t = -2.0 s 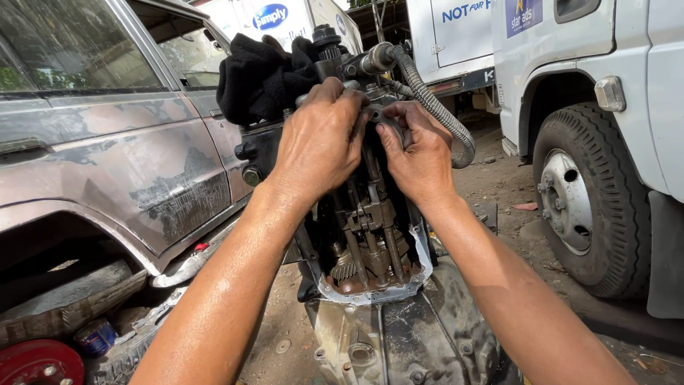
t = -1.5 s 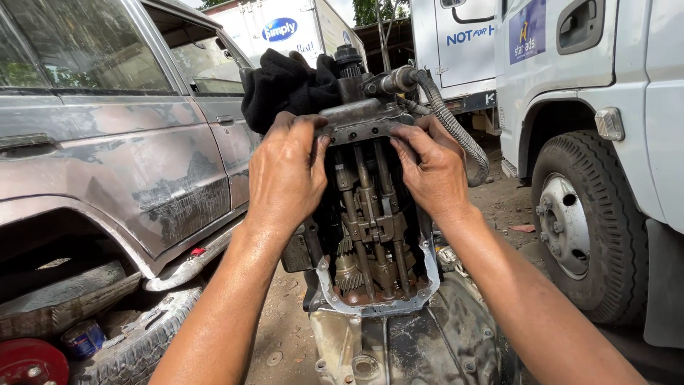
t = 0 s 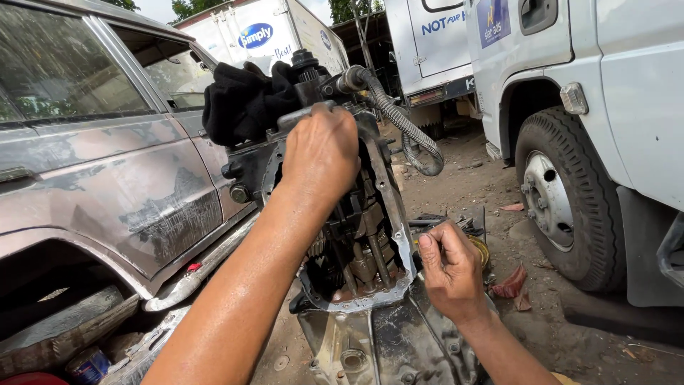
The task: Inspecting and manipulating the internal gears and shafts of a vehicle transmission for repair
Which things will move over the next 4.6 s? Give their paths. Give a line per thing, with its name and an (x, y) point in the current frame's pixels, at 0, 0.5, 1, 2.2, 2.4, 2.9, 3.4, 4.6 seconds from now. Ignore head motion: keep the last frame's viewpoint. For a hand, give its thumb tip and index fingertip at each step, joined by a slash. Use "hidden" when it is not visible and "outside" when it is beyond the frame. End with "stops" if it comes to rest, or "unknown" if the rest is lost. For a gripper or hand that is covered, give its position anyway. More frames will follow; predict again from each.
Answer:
left hand: (335, 129)/(335, 140) (320, 138)/(326, 145) (325, 128)/(326, 130) (348, 136)/(335, 140) (347, 135)/(336, 146) (332, 122)/(335, 129) (320, 128)/(323, 127) (309, 143)/(300, 156)
right hand: (423, 237)/(425, 251) (425, 271)/(430, 284) (428, 290)/(434, 300) (368, 163)/(371, 140) (364, 148)/(364, 131) (359, 144)/(359, 137) (359, 139)/(358, 129) (435, 221)/(444, 236)

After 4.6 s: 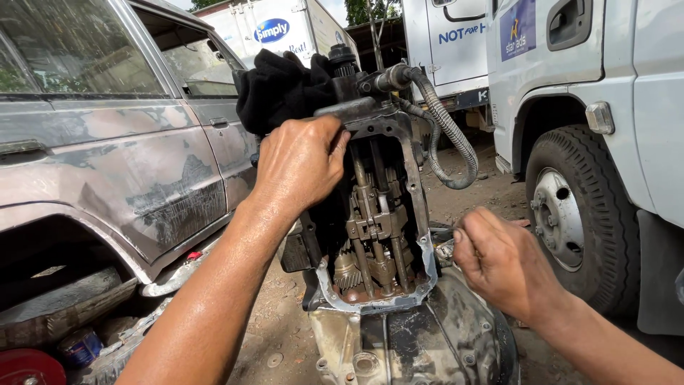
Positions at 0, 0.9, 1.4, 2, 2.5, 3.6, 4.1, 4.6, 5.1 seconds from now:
left hand: (340, 137)/(328, 151) (321, 126)/(345, 119) (347, 118)/(353, 119) (337, 119)/(347, 118) (349, 112)/(351, 116) (329, 130)/(347, 124) (345, 126)/(349, 128) (335, 132)/(351, 122) (343, 115)/(355, 123)
right hand: (464, 229)/(472, 245) (396, 183)/(399, 168) (360, 149)/(366, 134) (360, 148)/(361, 130) (369, 141)/(378, 122) (360, 138)/(370, 132) (366, 142)/(373, 136) (363, 144)/(372, 145) (356, 141)/(369, 139)

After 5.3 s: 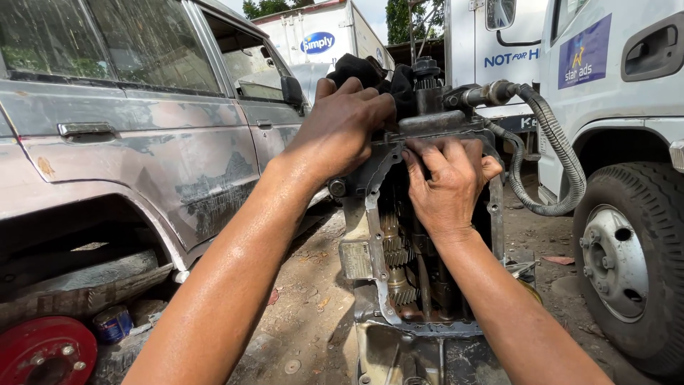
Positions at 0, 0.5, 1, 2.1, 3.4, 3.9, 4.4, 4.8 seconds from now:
small metal scraper blade: hidden hidden hidden hidden hidden hidden (360, 172) (341, 160)
left hand: (377, 121)/(384, 128) (375, 119)/(377, 119) (376, 136)/(386, 130) (377, 146)/(380, 144) (374, 150)/(377, 145) (375, 158)/(371, 144) (340, 180)/(357, 170) (336, 166)/(341, 159)
right hand: (402, 151)/(412, 149) (387, 172)/(395, 170) (417, 160)/(410, 161) (372, 201)/(379, 203) (353, 251)/(357, 248) (286, 376)/(303, 376) outside (387, 187)/(392, 179)

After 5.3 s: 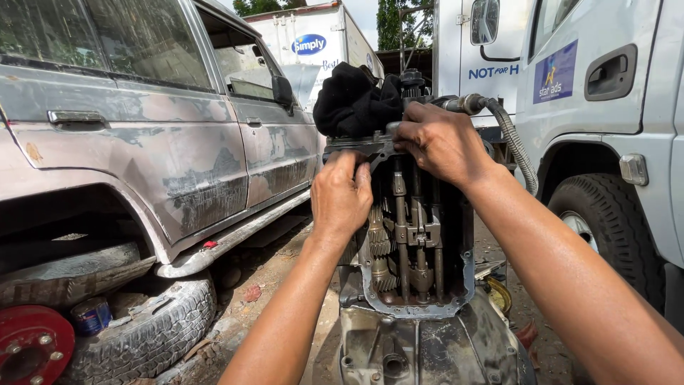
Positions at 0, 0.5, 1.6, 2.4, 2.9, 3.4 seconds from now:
small metal scraper blade: (363, 158) (309, 160) (381, 153) (291, 167) (358, 180) (351, 199)
left hand: (365, 168)/(364, 163) (308, 168)/(310, 169) (380, 166)/(373, 166) (302, 177)/(292, 169) (354, 187)/(353, 186) (344, 208)/(345, 206)
right hand: (397, 141)/(403, 137) (332, 247)/(347, 235) (400, 150)/(399, 140) (316, 340)/(326, 319) (394, 152)/(394, 141) (379, 136)/(385, 137)

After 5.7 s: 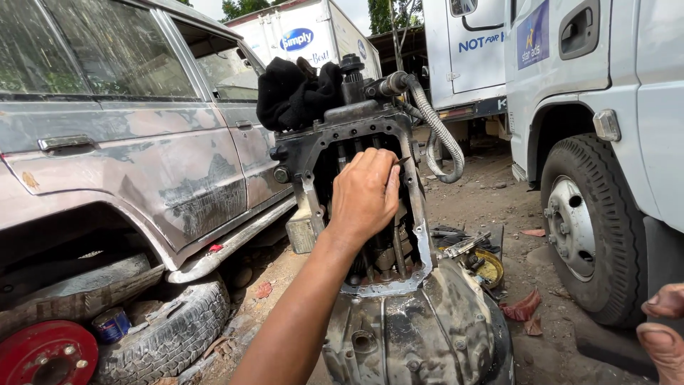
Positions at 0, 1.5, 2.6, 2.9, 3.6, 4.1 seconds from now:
left hand: (394, 170)/(392, 162) (379, 174)/(369, 176) (372, 171)/(359, 182) (369, 176)/(359, 180) (365, 176)/(358, 181) (364, 181)/(357, 179)
right hand: (641, 330)/(662, 302) (582, 306)/(618, 278) (565, 301)/(596, 279) (564, 299)/(593, 276) (556, 304)/(584, 283) (556, 303)/(585, 285)

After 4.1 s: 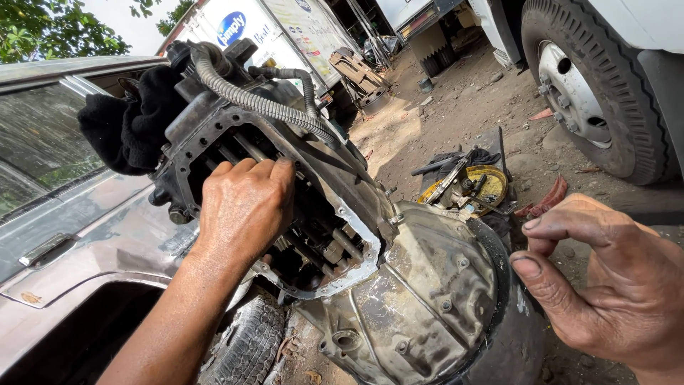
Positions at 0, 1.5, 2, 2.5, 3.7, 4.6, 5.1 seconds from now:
left hand: (281, 182)/(272, 184) (269, 186)/(261, 195) (281, 173)/(266, 197) (348, 246)/(307, 241) (270, 197)/(278, 179) (331, 298)/(334, 293) unknown
right hand: (518, 260)/(542, 232) (519, 259)/(542, 229) (528, 259)/(548, 225) (530, 261)/(548, 228) (522, 265)/(538, 232) (337, 220)/(327, 195) (328, 173)/(326, 177)

